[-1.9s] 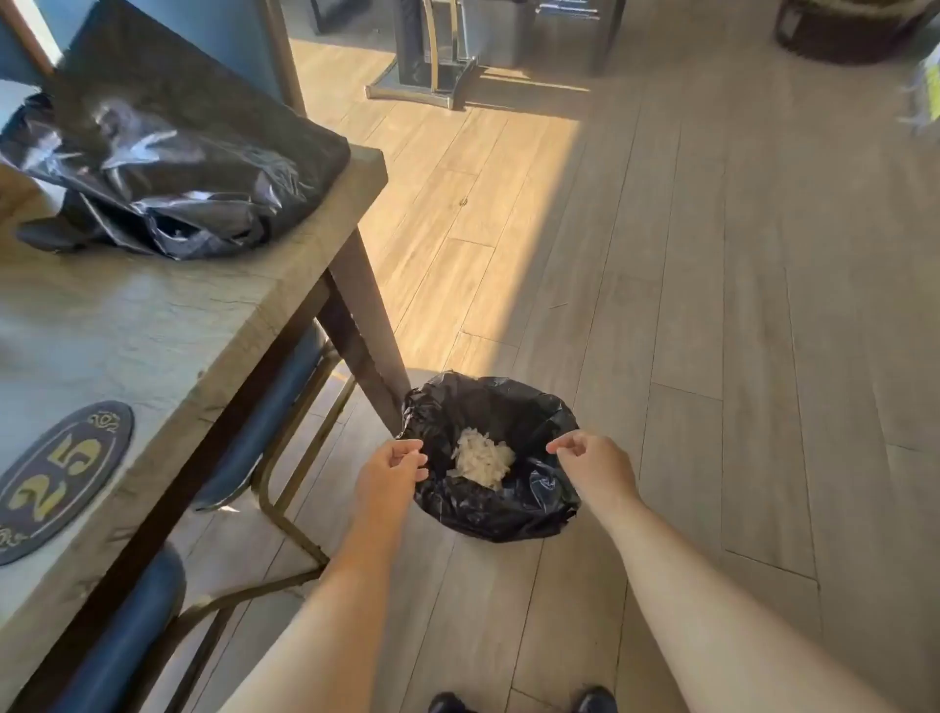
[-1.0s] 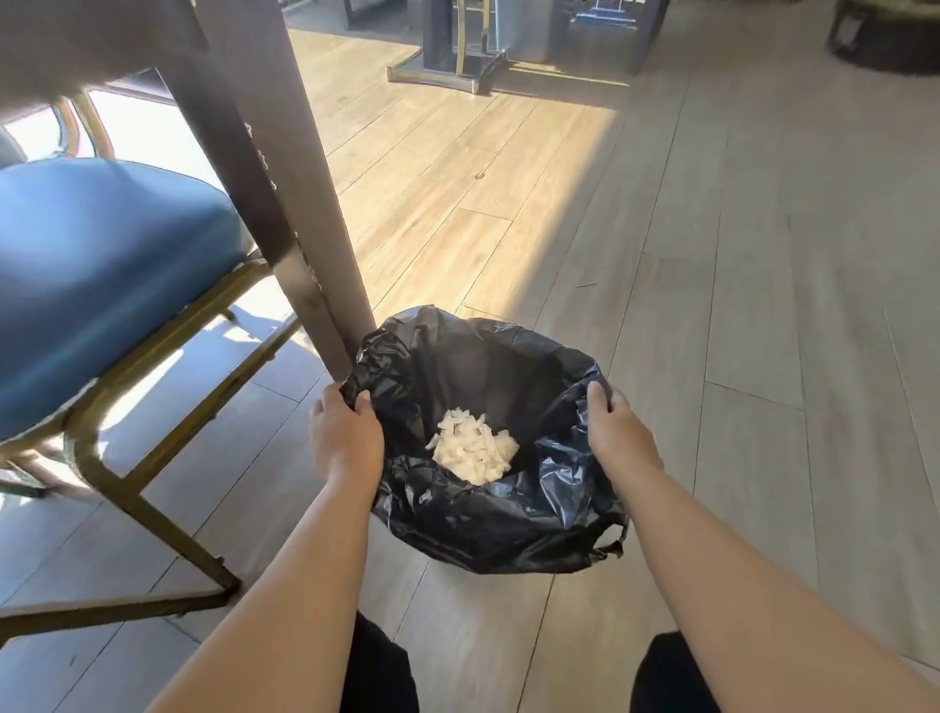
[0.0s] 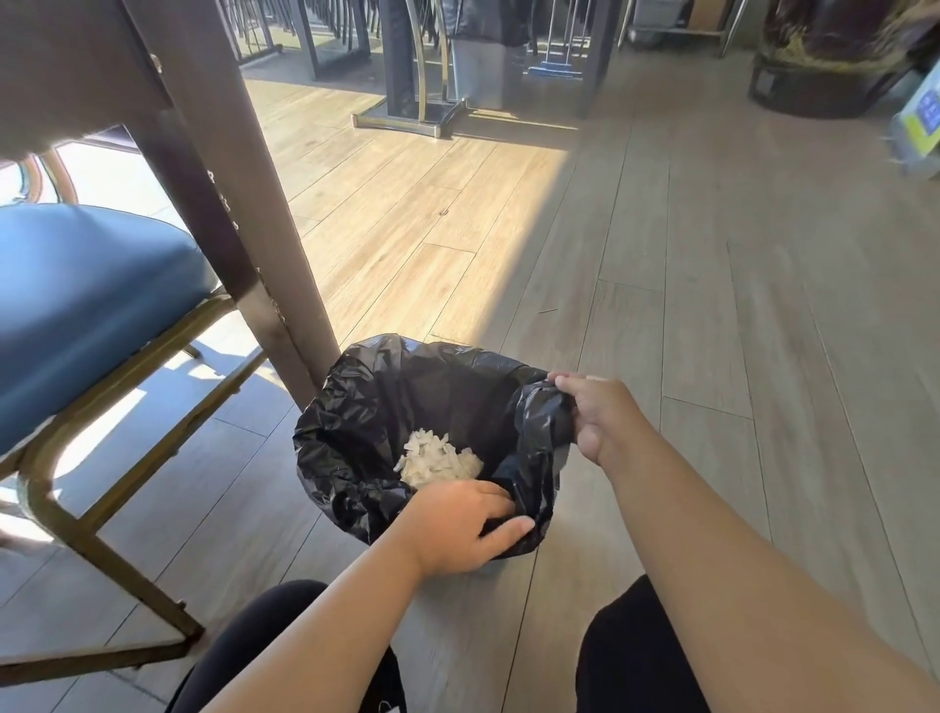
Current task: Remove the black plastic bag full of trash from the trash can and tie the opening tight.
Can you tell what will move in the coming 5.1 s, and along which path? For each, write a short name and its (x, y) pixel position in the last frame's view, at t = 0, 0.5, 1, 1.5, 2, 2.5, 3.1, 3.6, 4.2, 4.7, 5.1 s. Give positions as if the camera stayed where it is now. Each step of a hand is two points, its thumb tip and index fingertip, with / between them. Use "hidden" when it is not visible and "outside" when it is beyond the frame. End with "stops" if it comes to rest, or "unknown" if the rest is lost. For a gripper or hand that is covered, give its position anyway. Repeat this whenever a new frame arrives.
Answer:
black trash bag with food scraps: (438, 434) (437, 433) (452, 419) (454, 422) (417, 442) (408, 441) (413, 434) (419, 434) (417, 411) (401, 422) (398, 422)
left hand: (532, 517)/(521, 513) (507, 467)/(504, 461) (496, 413)/(466, 373) (445, 375)/(444, 366) (282, 425)/(312, 444) (330, 427)/(326, 438) (319, 364)/(335, 380) (343, 338)/(332, 359) (341, 290)/(333, 277) (377, 321)/(376, 315) (313, 456)/(313, 439)
right hand: (553, 388)/(544, 382) (554, 406)/(549, 386) (573, 388)/(562, 372) (515, 343)/(513, 351) (502, 354)/(504, 363) (507, 365)/(506, 371) (525, 365)/(515, 365) (543, 365)/(531, 360) (510, 335)/(504, 326) (442, 334)/(422, 324) (438, 328)/(428, 331)

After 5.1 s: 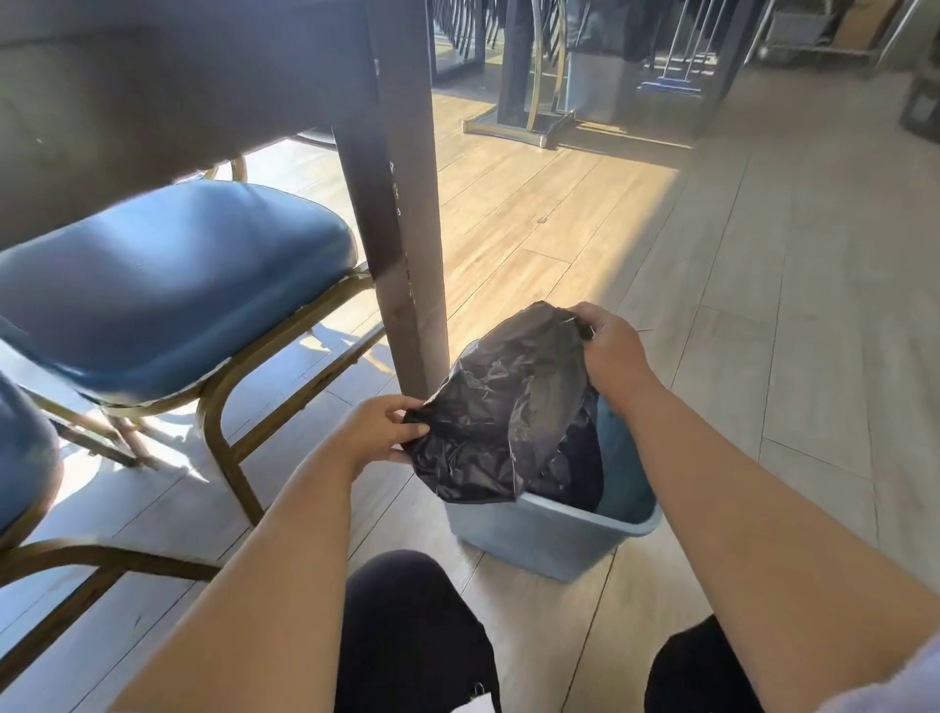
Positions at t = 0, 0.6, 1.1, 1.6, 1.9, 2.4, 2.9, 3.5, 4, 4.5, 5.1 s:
black trash bag with food scraps: (510, 412) (531, 403) (524, 401) (554, 398) (554, 405) (549, 402) (543, 407) (543, 404) (557, 410) (575, 413) (552, 379)
left hand: (427, 429)/(427, 414) (447, 394)/(438, 398) (456, 323)/(467, 327) (476, 284)/(477, 272) (536, 268)/(537, 276) (549, 299)/(552, 305) (509, 297)/(524, 309) (556, 289)/(555, 294) (552, 306)/(551, 317) (608, 310)/(599, 314) (528, 247)/(511, 255)
right hand: (564, 326)/(552, 329) (632, 331)/(608, 330) (615, 325)/(610, 325) (664, 335)/(658, 322) (624, 322)/(625, 326) (662, 346)/(642, 365) (655, 374)/(652, 362) (619, 348)/(623, 358) (690, 314)/(690, 306) (675, 313)/(658, 295) (662, 379)/(650, 371)

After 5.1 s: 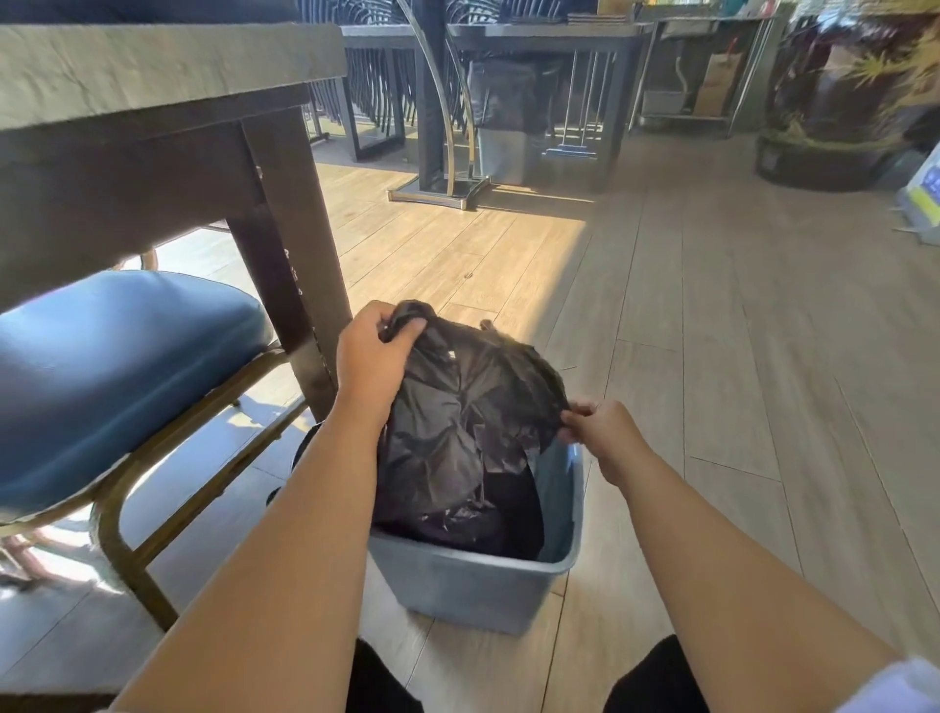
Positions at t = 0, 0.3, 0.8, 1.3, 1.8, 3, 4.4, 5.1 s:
black trash bag with food scraps: (463, 434) (462, 445) (457, 456) (470, 458) (459, 455) (489, 463) (476, 452) (477, 472)
left hand: (420, 316)/(407, 324) (446, 337)/(436, 329) (427, 336)/(439, 319) (430, 427)/(401, 396) (373, 390)/(368, 398) (465, 372)/(460, 365) (461, 361)/(469, 374) (475, 361)/(477, 370)
right hand: (564, 419)/(555, 413) (490, 344)/(496, 308) (531, 372)/(528, 350) (493, 346)/(494, 351) (511, 350)/(510, 352) (514, 339)/(506, 343) (500, 359)/(500, 352) (460, 414)/(456, 405)

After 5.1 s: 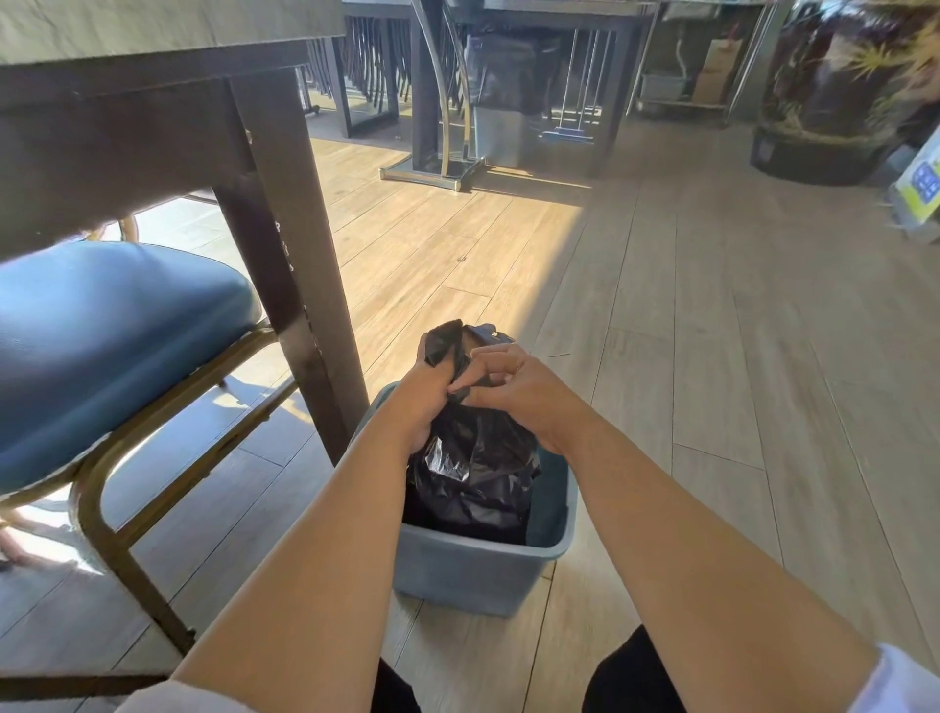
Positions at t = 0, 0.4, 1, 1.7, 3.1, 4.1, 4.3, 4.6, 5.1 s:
left hand: (474, 344)/(474, 353) (479, 371)/(470, 368) (495, 386)/(458, 376) (480, 385)/(455, 379) (491, 400)/(459, 405) (420, 367)/(411, 371) (410, 372)/(411, 376) (387, 386)/(388, 388) (373, 383)/(375, 387)
right hand: (459, 397)/(455, 388) (474, 395)/(486, 360) (486, 378)/(489, 373) (480, 364)/(483, 379) (492, 370)/(491, 374) (500, 380)/(512, 378) (513, 371)/(519, 375) (528, 378)/(533, 377) (523, 359)/(516, 362)

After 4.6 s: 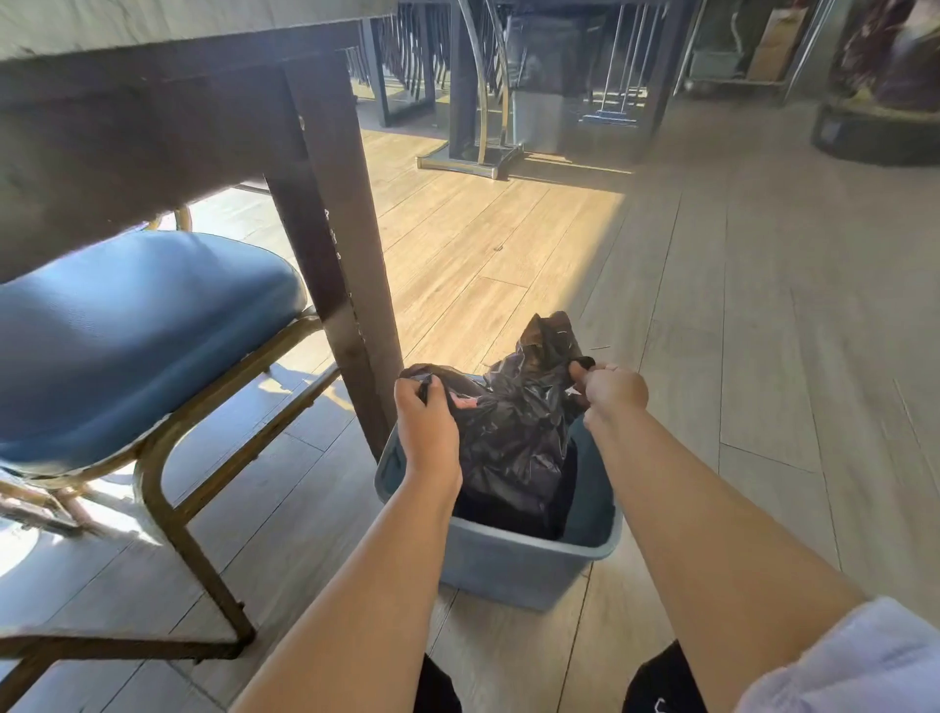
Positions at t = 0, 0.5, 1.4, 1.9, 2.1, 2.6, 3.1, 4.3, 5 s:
black trash bag with food scraps: (511, 438) (506, 437) (511, 439) (505, 444) (506, 437) (510, 445) (523, 418) (610, 361) (608, 400)
left hand: (431, 376)/(431, 378) (417, 373)/(418, 376) (458, 367)/(470, 382) (471, 356)/(470, 385) (473, 366)/(473, 386) (505, 361)/(491, 372) (501, 347)/(499, 311) (600, 313)/(600, 305) (600, 361)/(591, 362)
right hand: (573, 371)/(578, 370) (569, 351)/(562, 354) (546, 350)/(537, 367) (545, 361)/(544, 386) (542, 361)/(531, 372) (493, 394)/(512, 354) (538, 351)/(550, 323) (634, 323)/(647, 309) (635, 375)/(655, 365)

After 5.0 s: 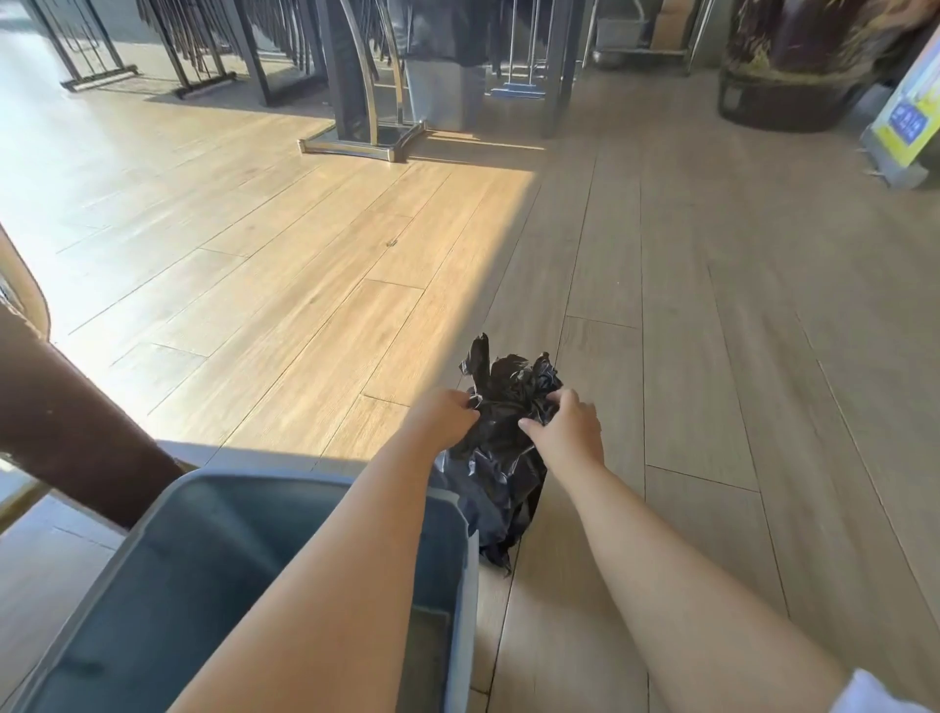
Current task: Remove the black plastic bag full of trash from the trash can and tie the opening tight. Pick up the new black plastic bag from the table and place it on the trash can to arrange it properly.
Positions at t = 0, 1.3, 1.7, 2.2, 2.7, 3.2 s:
black trash bag with food scraps: (496, 453) (617, 401) stops
left hand: (471, 410)/(466, 406) (68, 169)/(100, 133) unknown
right hand: (525, 418)/(552, 399) (204, 214)/(187, 221) unknown

